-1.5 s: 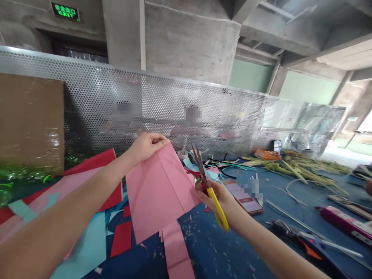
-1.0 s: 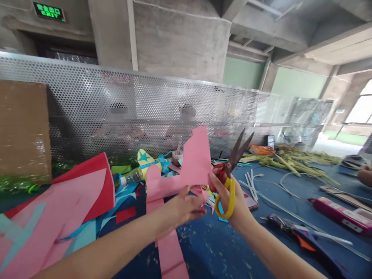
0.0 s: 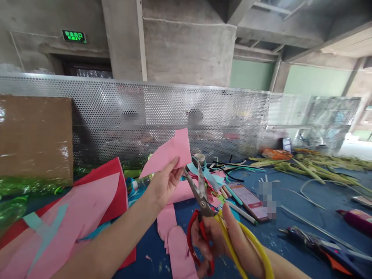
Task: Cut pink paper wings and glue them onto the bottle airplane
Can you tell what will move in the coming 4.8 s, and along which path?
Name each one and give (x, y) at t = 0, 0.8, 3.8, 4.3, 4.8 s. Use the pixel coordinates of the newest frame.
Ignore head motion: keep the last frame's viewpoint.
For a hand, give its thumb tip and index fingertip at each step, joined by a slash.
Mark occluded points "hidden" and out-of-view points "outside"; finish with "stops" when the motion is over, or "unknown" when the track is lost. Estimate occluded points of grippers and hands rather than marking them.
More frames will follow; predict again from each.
scissors with yellow and red handles: (209, 213) (211, 213) (204, 220) stops
large pink paper sheet: (171, 155) (170, 152) (175, 169) stops
left hand: (177, 159)/(174, 152) (175, 159)/(174, 154) (179, 170)/(178, 162) (181, 176)/(182, 169) (182, 175)/(182, 169)
right hand: (224, 201)/(197, 252) (226, 198)/(196, 250) (204, 221)/(193, 239) unknown

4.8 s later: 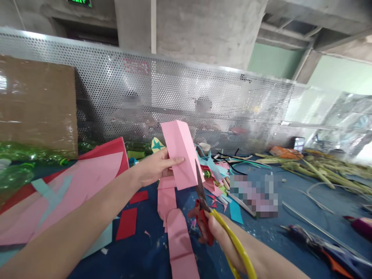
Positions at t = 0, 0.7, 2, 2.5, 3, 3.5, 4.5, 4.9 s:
scissors with yellow and red handles: (206, 208) (209, 207) hidden hidden (215, 203) (217, 204) (220, 206) (221, 206)
large pink paper sheet: (181, 155) (181, 154) (181, 151) (184, 158) (188, 162) stops
left hand: (188, 160)/(188, 154) (187, 159)/(189, 153) (187, 156)/(193, 149) (192, 166)/(193, 161) (199, 172)/(200, 169) (198, 174)/(201, 171) stops
right hand: (206, 215)/(190, 218) (213, 209)/(198, 227) unknown

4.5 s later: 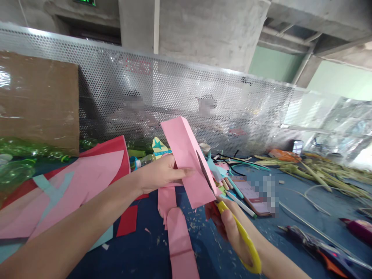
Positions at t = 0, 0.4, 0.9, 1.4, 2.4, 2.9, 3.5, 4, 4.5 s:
scissors with yellow and red handles: (220, 204) (221, 204) (220, 201) (219, 206) (218, 207) (222, 205) (220, 207) (212, 212) (217, 212)
large pink paper sheet: (189, 162) (189, 162) (189, 158) (191, 172) (193, 184) (191, 171) (183, 166) (181, 170) (182, 170)
left hand: (200, 171)/(204, 169) (199, 172)/(204, 168) (191, 146)/(191, 152) (193, 156)/(195, 155) (187, 176)/(194, 169) (192, 152)/(195, 145) (188, 151)/(187, 145) (186, 158)/(187, 148) (187, 156)/(190, 147)
right hand: (222, 208)/(215, 222) (220, 206)/(218, 223) (219, 203)/(218, 221) (218, 210)/(212, 231) (214, 214)/(213, 232) (222, 214)/(216, 228) (220, 201)/(207, 236) (213, 212)/(212, 239) (221, 211)/(210, 241)

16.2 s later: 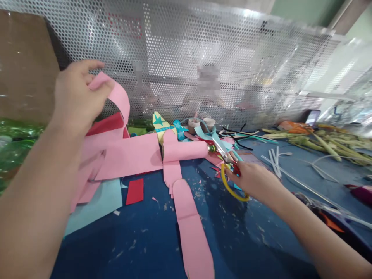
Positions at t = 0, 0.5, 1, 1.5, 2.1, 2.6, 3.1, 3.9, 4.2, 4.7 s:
scissors with yellow and red handles: (228, 167) (234, 187) stops
long pink paper strip: (118, 95) (174, 210) (231, 182) (255, 201) (235, 225) (216, 257) (216, 264) (212, 271) (210, 268) (209, 267)
rounded pink paper wing: (192, 226) (192, 226) (192, 226) (195, 232) (189, 195) (184, 195) (189, 201) (191, 202) (190, 204) (193, 201)
left hand: (113, 86)/(104, 64) (194, 141)/(204, 139) (193, 191)/(199, 179) (179, 243)/(204, 222) (187, 207)/(189, 196) (186, 214)/(197, 190) (179, 219)/(201, 192) (184, 216)/(201, 194) (184, 216)/(200, 193) (186, 213)/(199, 189)
right hand: (228, 169)/(237, 177) (228, 175)/(241, 184) (220, 161)/(221, 161) (223, 165)/(216, 155) (211, 206)/(208, 208) (200, 219)/(202, 220) (197, 216)/(204, 212) (202, 217)/(203, 212) (205, 222)/(202, 222) (210, 230)/(197, 220)

